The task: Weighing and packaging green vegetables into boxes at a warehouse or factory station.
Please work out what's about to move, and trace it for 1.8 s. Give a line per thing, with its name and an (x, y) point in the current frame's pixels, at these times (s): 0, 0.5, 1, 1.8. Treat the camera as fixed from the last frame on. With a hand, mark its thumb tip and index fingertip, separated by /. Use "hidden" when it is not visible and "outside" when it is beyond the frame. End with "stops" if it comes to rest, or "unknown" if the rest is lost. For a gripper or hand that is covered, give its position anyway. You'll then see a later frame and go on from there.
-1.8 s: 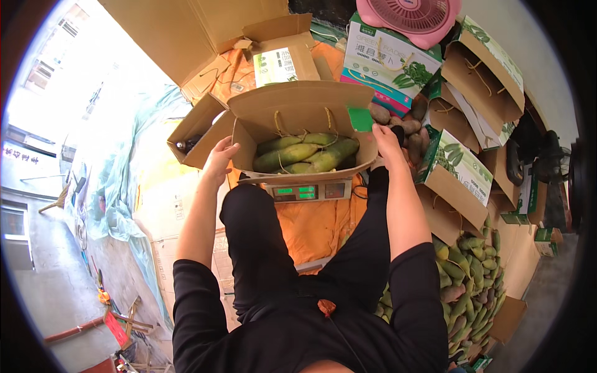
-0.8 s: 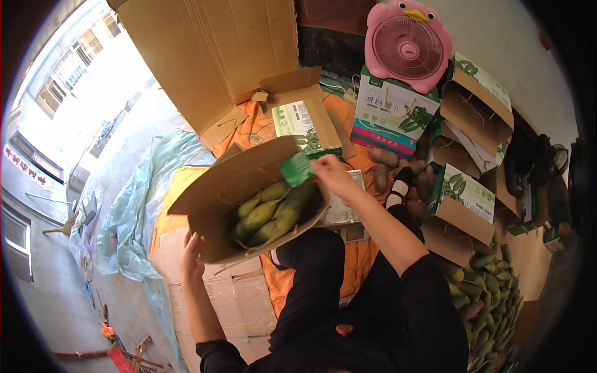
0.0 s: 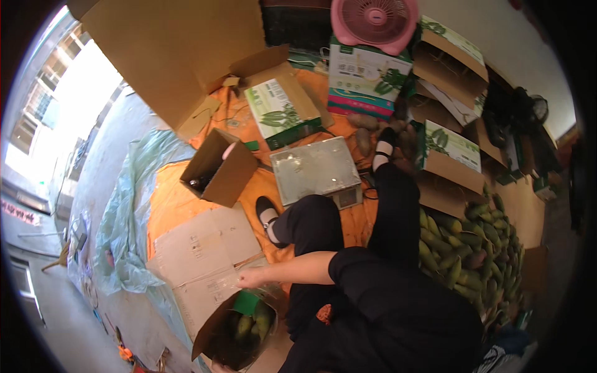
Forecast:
left hand: (206, 348)/(206, 345) (168, 350)/(159, 351) (270, 261)/(262, 250) (254, 320)/(250, 317)
right hand: (236, 287)/(244, 285) (274, 211)/(269, 209) (423, 150)/(418, 147) (442, 185)/(437, 188)

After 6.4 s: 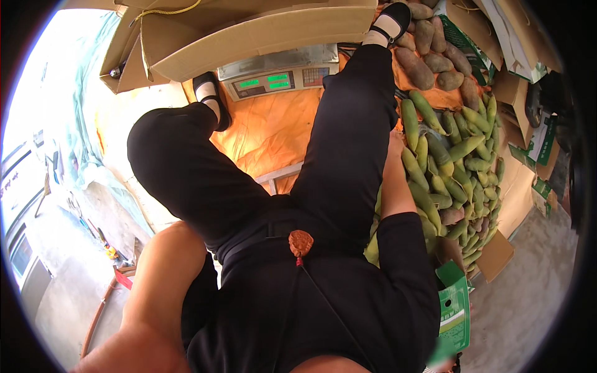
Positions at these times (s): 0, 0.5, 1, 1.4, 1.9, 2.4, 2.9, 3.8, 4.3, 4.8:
long green radish: hidden (405, 120) outside outside hidden hidden hidden hidden hidden hidden
right hand: (388, 130)/(383, 131) (420, 121)/(408, 125) unknown

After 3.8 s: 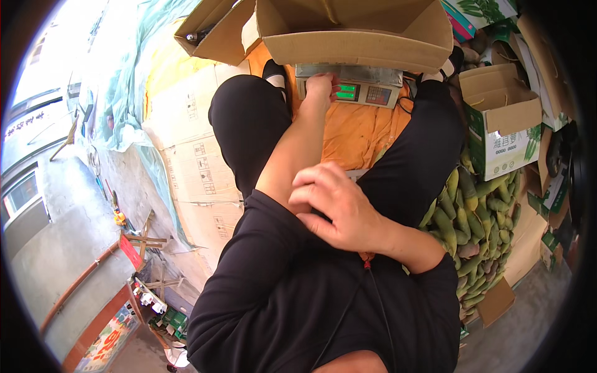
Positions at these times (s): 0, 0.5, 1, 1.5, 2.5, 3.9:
open green-and-white gift box with yellow cord: (353, 33) (353, 33) (353, 33) (353, 33) (353, 33) (354, 16)
left hand: (331, 74)/(335, 74) (329, 81)/(332, 82) (328, 76)/(332, 77) (337, 82)/(338, 84) (359, 76)/(361, 78) (327, 53)/(334, 44)
right hand: (301, 213)/(301, 200) (299, 237)/(300, 215) (306, 236)/(317, 225) (317, 178)/(315, 180) (342, 163)/(341, 161) (489, 118)/(489, 110)

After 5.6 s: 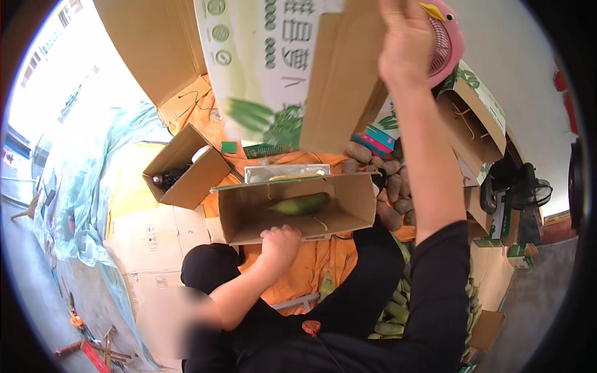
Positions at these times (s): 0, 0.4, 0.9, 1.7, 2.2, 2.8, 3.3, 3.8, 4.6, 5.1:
open green-and-white gift box with yellow cord: (297, 207) (289, 211) (284, 212) (282, 210) (288, 203) (291, 178) (293, 182) (295, 185) (288, 181) (285, 179)
white-and-green printed gift box: (294, 70) (274, 96) (263, 83) (269, 92) (274, 96) stops
plump green radish: hidden hidden hidden hidden hidden hidden hidden hidden (379, 299) (413, 220)
left hand: (285, 243)/(286, 240) (285, 245)/(286, 242) (285, 244)/(285, 243) (289, 241)/(290, 239) (286, 232)/(286, 233) (270, 207)/(274, 206) (270, 219)/(278, 200) (237, 196)/(238, 184) (220, 183)/(214, 176) (216, 184)/(214, 178)
right hand: (397, 0)/outside (307, 61)/(319, 48) (295, 116)/(308, 108) (306, 112)/(309, 102) (308, 101)/(310, 93) (396, 196)/(394, 190) (342, 295)/(342, 295) (370, 284)/(378, 280) (384, 285)/(382, 284) (449, 213)/(444, 211)

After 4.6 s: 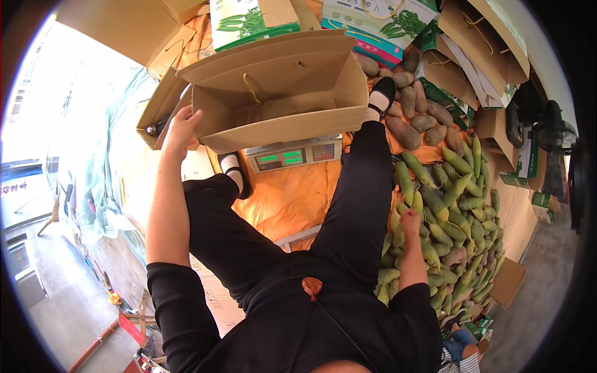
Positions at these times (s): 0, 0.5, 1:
plump green radish: (399, 229) (424, 122) (305, 90)
right hand: (405, 213)/(402, 212) (472, 115)/(464, 112) (297, 58)/(299, 60)

